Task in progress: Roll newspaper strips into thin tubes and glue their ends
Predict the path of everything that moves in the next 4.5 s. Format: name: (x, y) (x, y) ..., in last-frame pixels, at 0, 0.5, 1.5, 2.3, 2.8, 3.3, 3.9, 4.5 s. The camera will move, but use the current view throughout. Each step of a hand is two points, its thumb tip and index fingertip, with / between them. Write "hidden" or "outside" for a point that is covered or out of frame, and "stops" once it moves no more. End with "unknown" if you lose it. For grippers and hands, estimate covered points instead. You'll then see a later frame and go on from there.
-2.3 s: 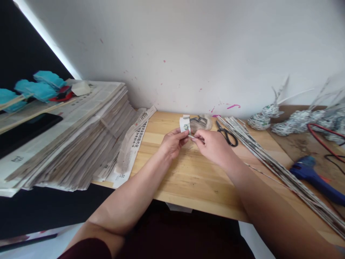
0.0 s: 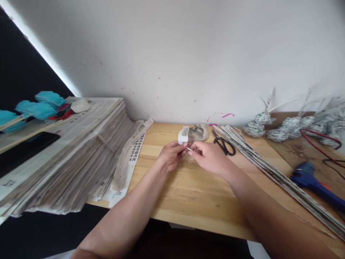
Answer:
left hand: (190, 144)/(188, 142) (190, 142)/(188, 142) (185, 142)/(186, 141) (186, 140)/(185, 142) (184, 139)/(184, 140) (182, 137)/(182, 140) stops

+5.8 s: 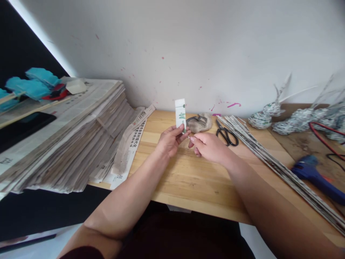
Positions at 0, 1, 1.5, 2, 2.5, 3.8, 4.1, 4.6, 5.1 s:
right hand: (190, 139)/(191, 147) (191, 138)/(191, 145) (190, 139)/(190, 144) (189, 139)/(190, 146) (189, 139)/(190, 149) (189, 140)/(190, 143) (189, 138)/(189, 147) (187, 140)/(188, 139) (187, 139)/(189, 141)

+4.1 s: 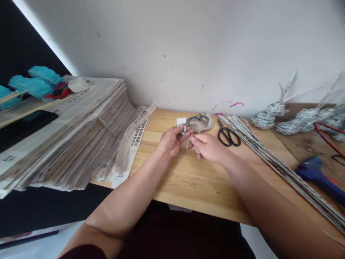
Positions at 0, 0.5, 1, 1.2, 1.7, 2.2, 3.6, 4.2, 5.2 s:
rolled newspaper tube: (190, 137) (191, 138) (193, 139) (192, 136) (194, 135) (192, 133) (207, 148) (207, 151) (208, 154)
left hand: (183, 125)/(184, 126) (182, 125)/(182, 126) (182, 124)/(183, 126) (182, 124)/(183, 125) (186, 126)/(186, 126) (187, 128)/(185, 125) (190, 128)/(191, 124) (186, 125)/(188, 125) (187, 125)/(188, 124)
right hand: (191, 138)/(190, 147) (189, 140)/(189, 138) (188, 139)/(190, 141) (190, 137)/(191, 142) (192, 135)/(192, 145) (191, 135)/(193, 143) (193, 131)/(193, 142) (192, 134)/(193, 144) (192, 133)/(193, 141)

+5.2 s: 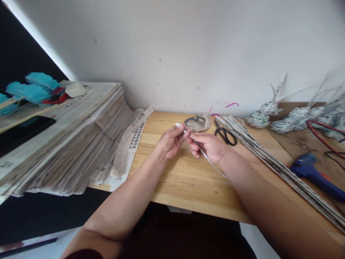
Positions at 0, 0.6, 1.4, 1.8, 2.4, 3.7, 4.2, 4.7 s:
rolled newspaper tube: (205, 155) (206, 154) (204, 149) (206, 153) (193, 136) (237, 189) (223, 189) (218, 192)
blue hot glue gun: (315, 176) (315, 176) (315, 176) (315, 176) (315, 176) (313, 172) (331, 170) (336, 175)
left hand: (183, 126)/(184, 126) (186, 129)/(185, 124) (187, 130)/(186, 125) (194, 134)/(191, 128) (197, 137)/(192, 132) (190, 134)/(191, 129) (195, 138)/(197, 132) (198, 142)/(200, 136)
right hand: (188, 134)/(190, 142) (189, 133)/(190, 141) (190, 130)/(190, 129) (193, 130)/(190, 131) (194, 132)/(194, 134) (314, 178)/(314, 161) (325, 177)/(330, 163) (319, 180)/(321, 176)

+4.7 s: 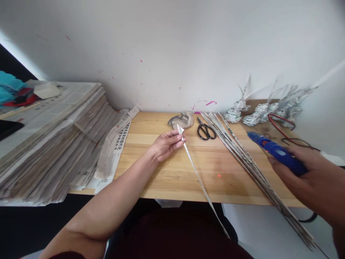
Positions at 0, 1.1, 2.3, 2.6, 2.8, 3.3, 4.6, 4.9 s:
rolled newspaper tube: (199, 180) (198, 178) (198, 178) (199, 179) (199, 180) (199, 183) (202, 169) (215, 170)
blue hot glue gun: (279, 153) (221, 141) (220, 148) (220, 148) (230, 151) (292, 154) (274, 156) (274, 156)
left hand: (181, 137)/(182, 132) (189, 145)/(190, 140) (188, 145)/(190, 140) (189, 145)/(190, 140) (188, 144)/(189, 139) (187, 145)/(188, 139) (174, 128)/(174, 124) (174, 129)/(175, 125)
right hand: (271, 158)/(272, 155) (218, 155)/(217, 155) (218, 159)/(219, 159) (218, 160)/(220, 162) (225, 163)/(222, 158) (292, 161)/(289, 145) (172, 142)/(180, 135) (182, 144)/(184, 139)

